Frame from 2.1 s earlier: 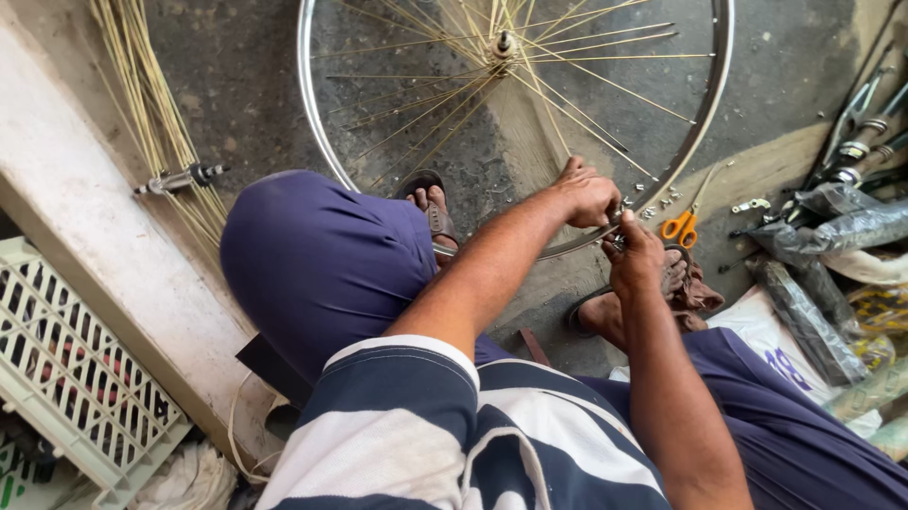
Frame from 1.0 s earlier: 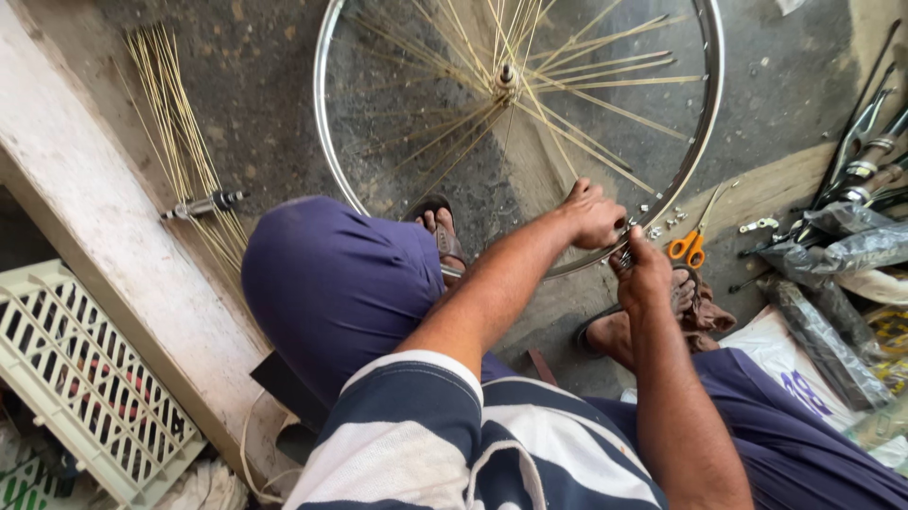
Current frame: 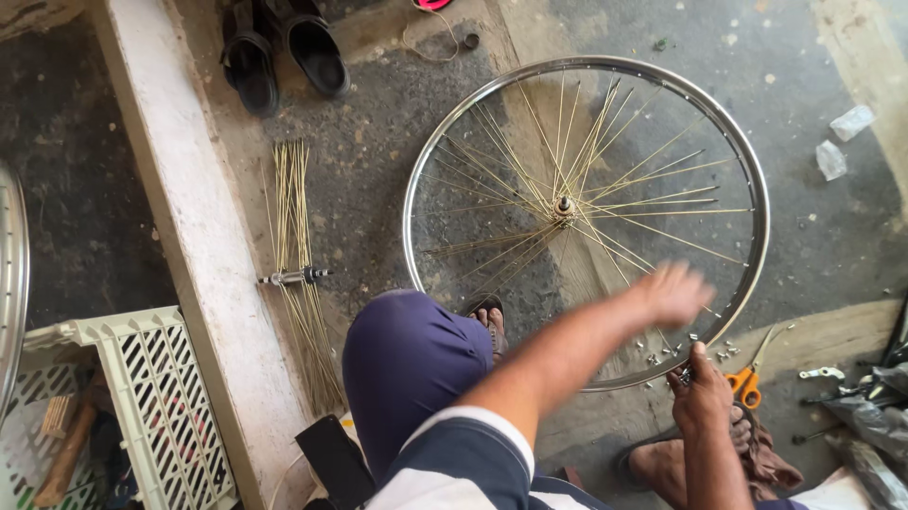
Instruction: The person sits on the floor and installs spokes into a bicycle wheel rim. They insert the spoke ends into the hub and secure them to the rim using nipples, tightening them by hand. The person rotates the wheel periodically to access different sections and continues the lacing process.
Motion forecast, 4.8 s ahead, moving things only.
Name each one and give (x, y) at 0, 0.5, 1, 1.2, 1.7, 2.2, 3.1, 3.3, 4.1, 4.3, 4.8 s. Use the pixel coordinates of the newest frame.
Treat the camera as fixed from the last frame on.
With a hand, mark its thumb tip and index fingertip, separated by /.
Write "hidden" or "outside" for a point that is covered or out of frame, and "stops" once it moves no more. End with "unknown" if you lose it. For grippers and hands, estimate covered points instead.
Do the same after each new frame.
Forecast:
silver bicycle wheel with gold spokes: (575, 217) (588, 234) (593, 246) (595, 243) (600, 230) (595, 230) (576, 237) (575, 241) (571, 244) stops
left hand: (689, 308)/(701, 298) (468, 74)/(474, 59) (463, 101)/(448, 86) (461, 102)/(450, 84) (434, 107)/(428, 98) (453, 78)/(458, 64) (543, 19)/(555, 10) (555, 23)/(568, 17) (631, 13)/(639, 17) (627, 17)/(644, 21) (704, 47)/(718, 57)
right hand: (702, 348)/(693, 354) (680, 408)/(694, 382) (722, 412)/(703, 410) (723, 408)/(703, 409) (721, 403)/(703, 406) (717, 402)/(690, 403) (700, 393)/(680, 393) (696, 401)/(679, 401) (691, 409)/(671, 407) stops

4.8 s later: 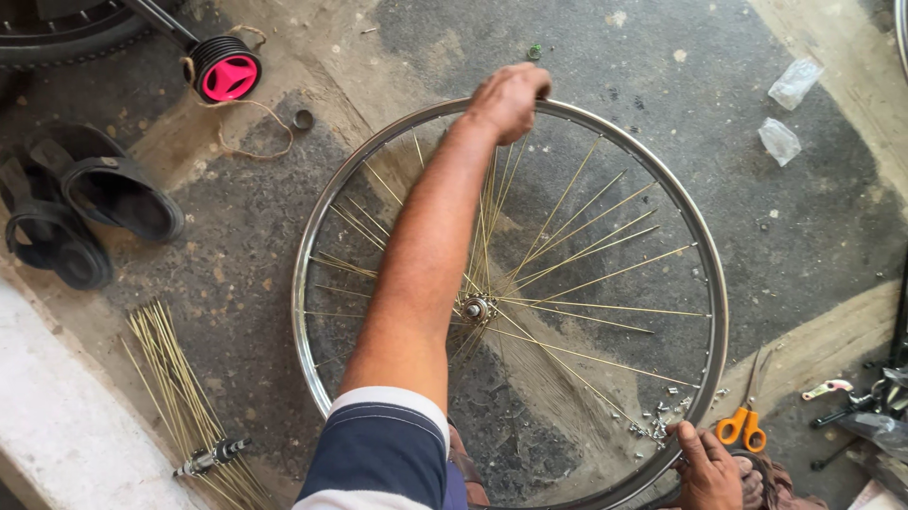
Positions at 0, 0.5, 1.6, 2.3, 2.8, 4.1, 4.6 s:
silver bicycle wheel with gold spokes: (494, 307) (496, 309) (486, 319) (529, 273) (529, 294) (529, 300) (515, 301)
left hand: (524, 100)/(541, 102) (519, 108)/(529, 108) (516, 106)/(535, 101) (661, 358)/(658, 354) (667, 393)/(667, 387) (670, 393)/(668, 394) (673, 343)/(673, 340)
right hand: (691, 426)/(672, 431) (691, 428)/(673, 431) (704, 432)/(672, 430) (698, 381)/(675, 390) (654, 419)/(657, 419) (651, 424)/(657, 427) (642, 425)/(649, 429)

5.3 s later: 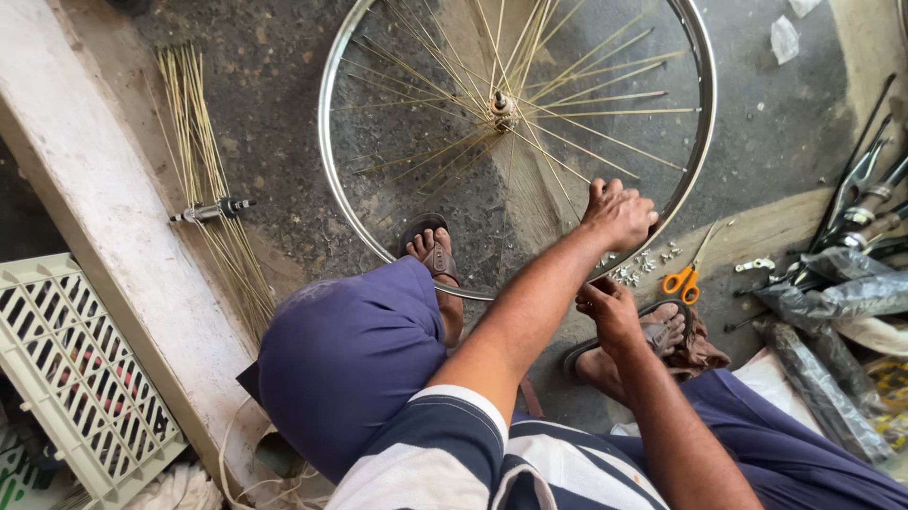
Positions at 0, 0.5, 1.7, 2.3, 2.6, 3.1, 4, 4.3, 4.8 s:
silver bicycle wheel with gold spokes: (509, 111) (524, 121) (524, 106) (519, 107) (526, 110) (532, 125) (518, 137) (517, 140) (520, 144)
left hand: (651, 213)/(640, 219) (482, 155)/(481, 149) (493, 109)/(495, 102) (483, 115)/(474, 99) (471, 123)/(469, 121) (571, 232)/(573, 244) (608, 257)/(604, 261) stops
right hand: (584, 286)/(581, 287) (609, 267)/(602, 282) (604, 256)/(587, 279) (612, 257)/(591, 277) (618, 259)/(599, 280) (605, 265)/(606, 285) (638, 281)/(638, 277) (627, 281)/(629, 275) (620, 278)/(622, 272)

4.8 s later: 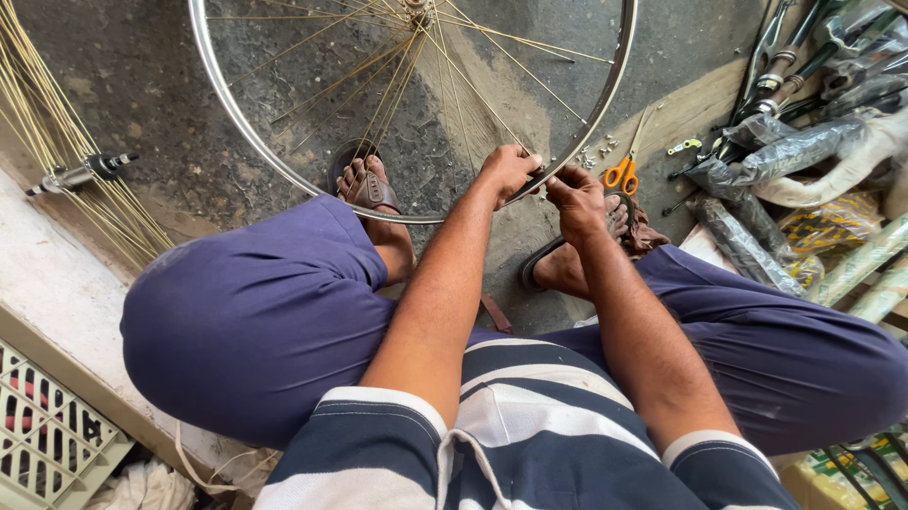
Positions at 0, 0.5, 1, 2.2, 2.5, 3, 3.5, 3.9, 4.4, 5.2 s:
silver bicycle wheel with gold spokes: (414, 25) (415, 25) (415, 27) (412, 10) (414, 8) (412, 9) (410, 9) outside outside outside
left hand: (540, 157)/(536, 167) (540, 156)/(537, 164) (538, 158)/(537, 165) (543, 161)/(540, 155) (545, 154)/(529, 153) (539, 153)/(519, 158) (529, 125)/(512, 128) (534, 150)/(524, 141) (539, 153)/(529, 155) (525, 142)/(530, 137)
right hand: (549, 178)/(551, 170) (542, 178)/(545, 173) (546, 176)/(554, 171) (541, 172)/(541, 163) (539, 172)/(539, 162) (536, 175)/(538, 164) (561, 154)/(546, 168) (557, 152)/(549, 159) (556, 148)/(549, 157) (534, 161)/(541, 155)

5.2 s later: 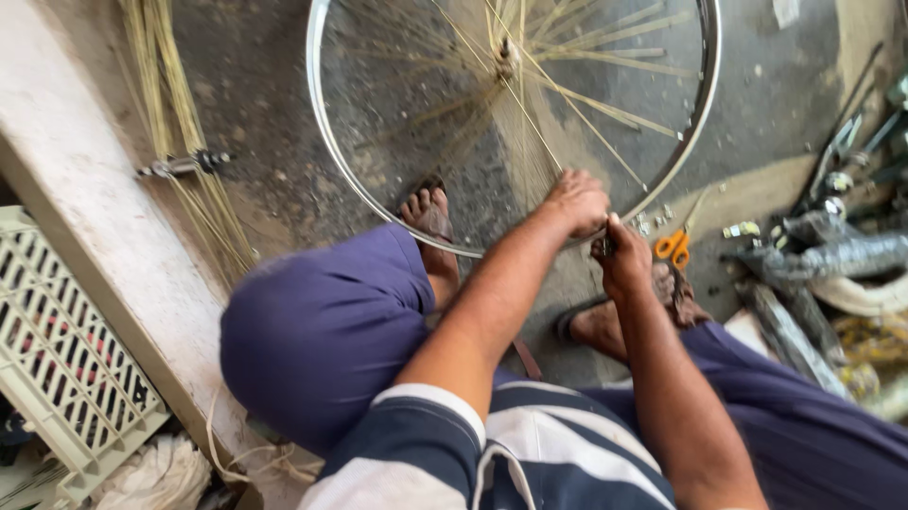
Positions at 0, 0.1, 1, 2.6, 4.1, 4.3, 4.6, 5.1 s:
silver bicycle wheel with gold spokes: (509, 61) (516, 55) (539, 71) (471, 57) (527, 99) (521, 100) (507, 101) (495, 99)
left hand: (591, 217)/(596, 215) (615, 170)/(618, 154) outside outside (577, 246)/(571, 243) (571, 228)/(557, 221) (516, 232)/(509, 230) (521, 240)/(515, 237)
right hand: (596, 237)/(603, 232) (615, 219)/(612, 237) (612, 260)/(599, 262) (599, 237)/(598, 226) (580, 270)/(577, 261) (577, 265)/(576, 263) stops

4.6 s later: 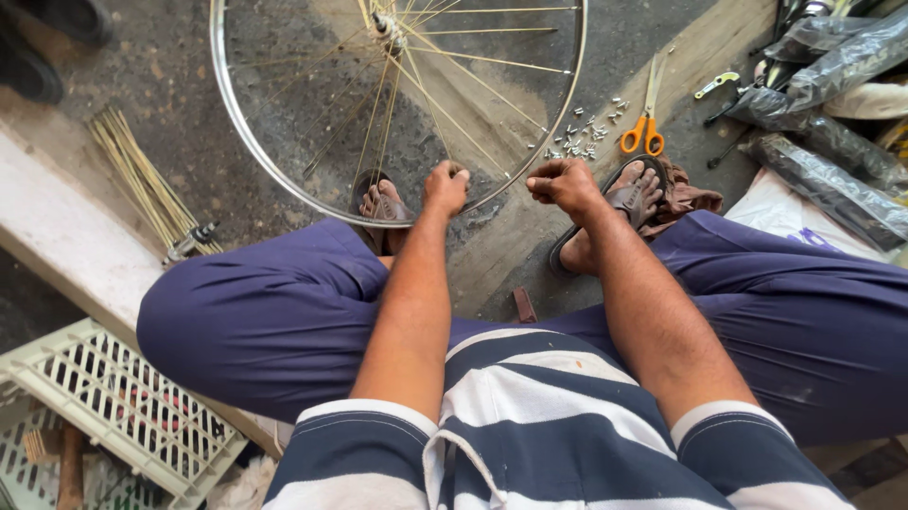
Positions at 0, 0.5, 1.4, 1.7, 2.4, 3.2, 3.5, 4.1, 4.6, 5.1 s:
silver bicycle wheel with gold spokes: (393, 40) (380, 43) (375, 74) (374, 81) (375, 75) (373, 57) (367, 26) stops
left hand: (466, 174)/(462, 173) (476, 180)/(471, 178) (488, 173)/(476, 165) (486, 172)/(475, 166) (487, 178)/(482, 161) (489, 176)/(474, 160) (490, 174)/(477, 158) (488, 175)/(476, 154) (490, 174)/(473, 159) (432, 115)/(414, 102)
right hand: (528, 181)/(529, 179) (526, 190)/(523, 183) (504, 190)/(519, 181) (496, 192)/(516, 183) (495, 185)/(502, 176) (495, 192)/(502, 180) (500, 191)/(506, 179) (510, 176)/(505, 173) (513, 163)/(511, 171) (508, 162)/(508, 172)

